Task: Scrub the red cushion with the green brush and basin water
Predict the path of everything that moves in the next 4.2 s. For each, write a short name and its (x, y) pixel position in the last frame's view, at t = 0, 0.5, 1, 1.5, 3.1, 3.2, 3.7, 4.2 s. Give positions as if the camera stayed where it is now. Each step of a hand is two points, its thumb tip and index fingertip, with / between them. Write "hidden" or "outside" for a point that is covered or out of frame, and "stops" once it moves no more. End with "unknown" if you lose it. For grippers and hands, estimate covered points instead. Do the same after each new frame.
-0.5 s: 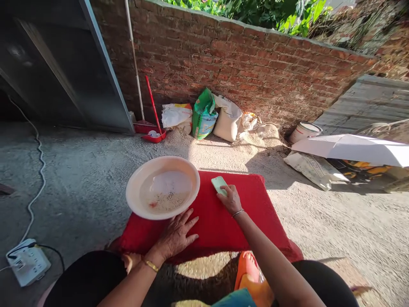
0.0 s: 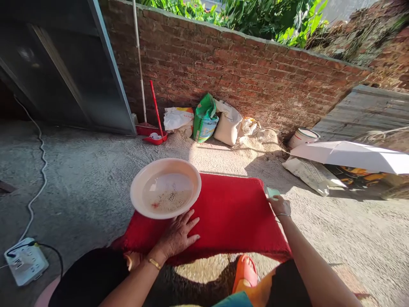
light green scrub brush: (218, 180) (216, 173) (233, 172) (279, 198) hidden (279, 195) (224, 189) (285, 203)

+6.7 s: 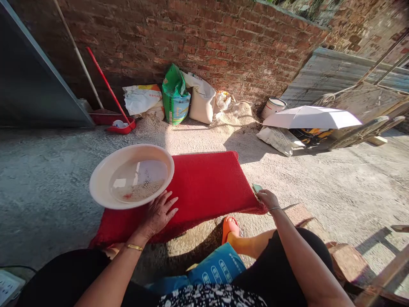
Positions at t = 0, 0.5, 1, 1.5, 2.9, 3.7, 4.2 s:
light green scrub brush: (258, 190) (213, 193) (228, 188) (191, 193) (200, 202) (220, 195) (230, 181)
left hand: (175, 208)/(178, 199) (175, 210)/(178, 200) (175, 211)/(177, 204) (185, 244)/(184, 242) (184, 248)/(189, 241) (188, 239)/(191, 236) (183, 228)/(188, 225)
right hand: (256, 192)/(257, 191) (215, 201)/(215, 196) (225, 197)/(230, 192) (184, 195)/(193, 199) (198, 214)/(205, 212) (219, 204)/(223, 198) (230, 189)/(232, 183)

